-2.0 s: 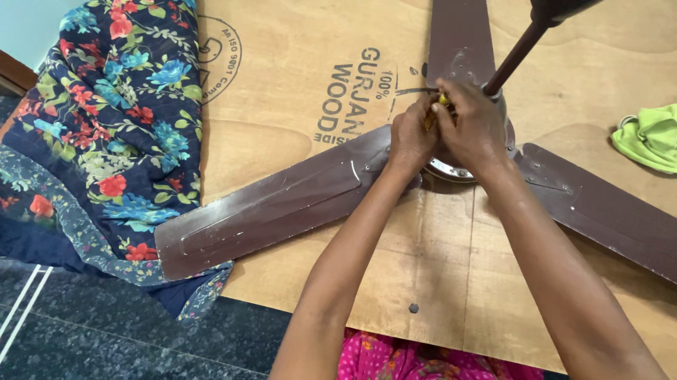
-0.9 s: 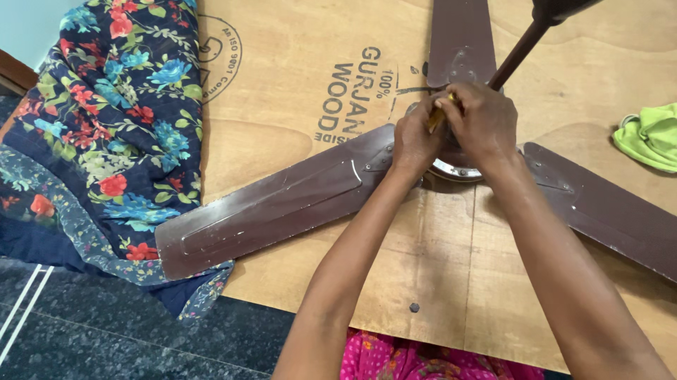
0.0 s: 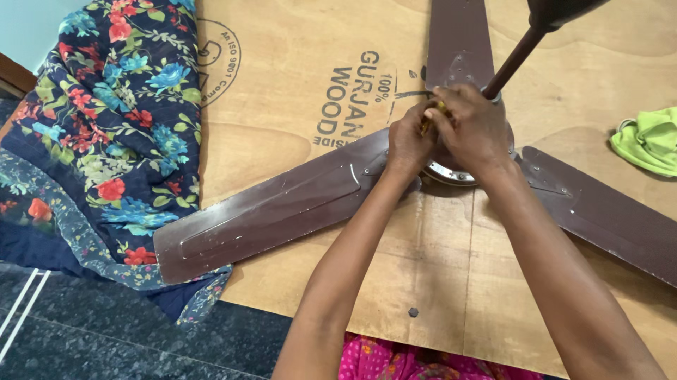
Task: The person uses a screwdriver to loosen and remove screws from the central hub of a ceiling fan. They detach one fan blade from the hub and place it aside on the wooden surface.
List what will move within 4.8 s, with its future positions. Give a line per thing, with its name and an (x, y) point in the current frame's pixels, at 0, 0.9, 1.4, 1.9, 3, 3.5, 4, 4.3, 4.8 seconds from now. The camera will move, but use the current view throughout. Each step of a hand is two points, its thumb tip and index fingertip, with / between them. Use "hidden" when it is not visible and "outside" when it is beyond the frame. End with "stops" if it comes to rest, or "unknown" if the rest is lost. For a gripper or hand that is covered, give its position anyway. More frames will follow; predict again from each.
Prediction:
right hand: (431, 114)/(436, 94) (439, 106)/(442, 85) (437, 107)/(443, 93) (437, 108)/(440, 91) (434, 112)/(434, 82) (437, 111)/(445, 95) (436, 113)/(450, 103) (446, 118)/(446, 93) (441, 129)/(450, 109)

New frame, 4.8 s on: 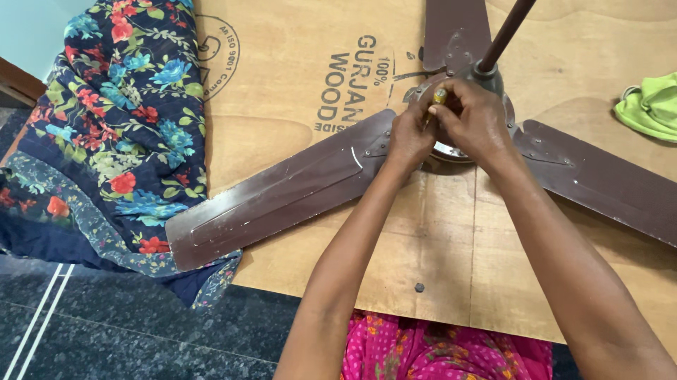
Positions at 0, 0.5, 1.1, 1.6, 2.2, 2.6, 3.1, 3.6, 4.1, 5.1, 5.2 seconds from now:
right hand: (433, 109)/(441, 89) (433, 105)/(446, 92) (436, 110)/(436, 79) (440, 106)/(438, 84) (434, 104)/(444, 85) (434, 105)/(445, 90) (430, 112)/(438, 82) (429, 109)/(444, 87) (435, 106)/(431, 87) (426, 106)/(429, 89) (426, 101)/(427, 82)

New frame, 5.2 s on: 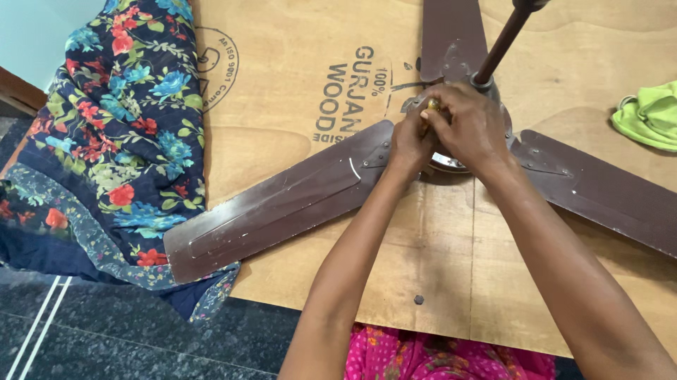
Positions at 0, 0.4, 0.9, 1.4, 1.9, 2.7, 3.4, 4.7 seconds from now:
yellow-handled screwdriver: (428, 115) (430, 115) (432, 115) (430, 113) (433, 111) (428, 112) (441, 115) (446, 129)
left hand: (435, 128)/(430, 97) (435, 125)/(431, 94) (437, 126)/(435, 95) (435, 125)/(428, 97) (438, 121)/(432, 91) (435, 115)/(429, 91) (438, 132)/(433, 109) (407, 156)/(408, 129)
right hand: (426, 113)/(427, 94) (424, 114)/(428, 91) (431, 117)/(428, 92) (437, 106)/(425, 91) (436, 101)/(428, 86) (430, 106)/(427, 88) (450, 106)/(451, 81) (451, 123)/(453, 100)

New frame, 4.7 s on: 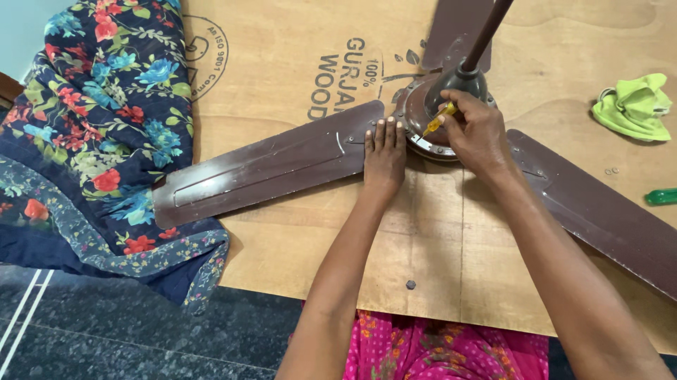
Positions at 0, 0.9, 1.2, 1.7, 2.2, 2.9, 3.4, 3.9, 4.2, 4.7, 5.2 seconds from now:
yellow-handled screwdriver: (437, 121) (436, 123) (429, 115) (419, 113) (425, 109) stops
left hand: (397, 151)/(397, 123) (407, 156)/(403, 129) (419, 166)/(396, 127) (418, 163)/(400, 126) (416, 160)/(402, 127) (415, 159)/(400, 128) (417, 157)/(402, 126) (416, 157)/(402, 126) (417, 149)/(403, 123) (430, 101)/(423, 94) (432, 104)/(425, 88)
right hand: (442, 115)/(444, 92) (442, 116)/(442, 92) (436, 111)/(434, 85) (422, 105)/(422, 81) (426, 98)/(436, 64) (423, 104)/(421, 76) (426, 107)/(424, 80) (420, 102)/(422, 86) (418, 99)/(418, 78) (434, 99)/(418, 78) (435, 96)/(424, 78)

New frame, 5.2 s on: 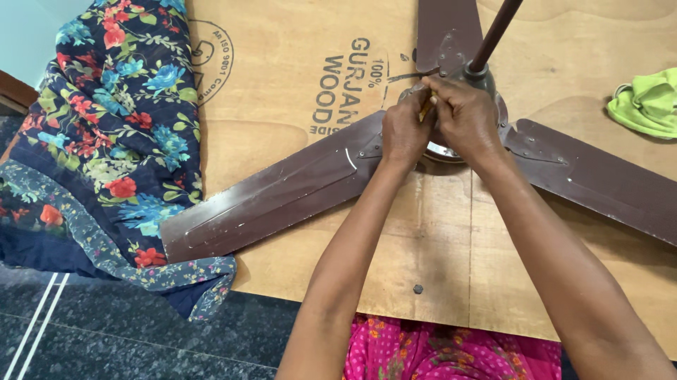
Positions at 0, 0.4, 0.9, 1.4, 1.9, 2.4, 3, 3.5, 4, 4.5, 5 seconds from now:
yellow-handled screwdriver: (426, 108) (427, 107) (433, 107) (425, 113) (425, 114) (425, 114) (426, 115) (429, 120) (421, 113) (416, 116) (408, 122)
left hand: (434, 103)/(428, 88) (432, 99)/(429, 83) (436, 106)/(436, 84) (434, 106)/(430, 85) (438, 108)/(431, 82) (434, 110)/(433, 84) (437, 107)/(436, 83) (442, 113)/(439, 97) (435, 106)/(433, 93) (426, 107)/(424, 96) (422, 116)/(418, 93)
right hand: (437, 95)/(426, 77) (436, 93)/(428, 73) (454, 91)/(438, 82) (429, 100)/(432, 90) (435, 99)/(440, 93) (431, 100)/(435, 89) (436, 105)/(428, 91) (439, 108)/(431, 96) (429, 99)/(427, 91) (420, 100)/(425, 90) (412, 109)/(414, 90)

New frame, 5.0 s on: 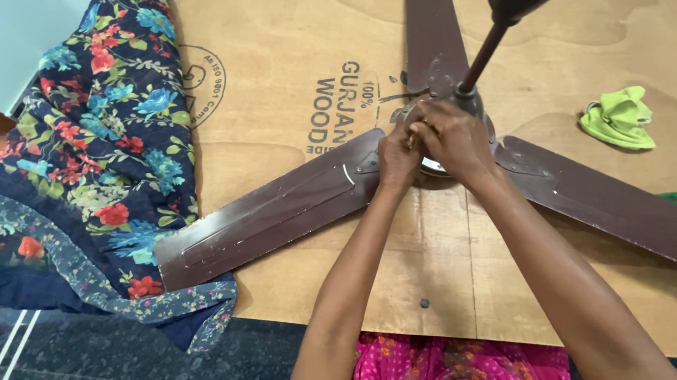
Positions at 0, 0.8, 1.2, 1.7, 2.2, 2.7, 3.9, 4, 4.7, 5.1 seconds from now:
yellow-handled screwdriver: (410, 138) (420, 126) (422, 125) (421, 127) (421, 126) (426, 123) stops
right hand: (417, 126)/(418, 107) (419, 128)/(423, 98) (420, 131)/(427, 99) (417, 128)/(419, 112) (417, 127)/(428, 117) (423, 122)/(436, 111) (427, 120)/(432, 102) (421, 124)/(436, 114) (429, 119)/(429, 100) (429, 120)/(429, 99)

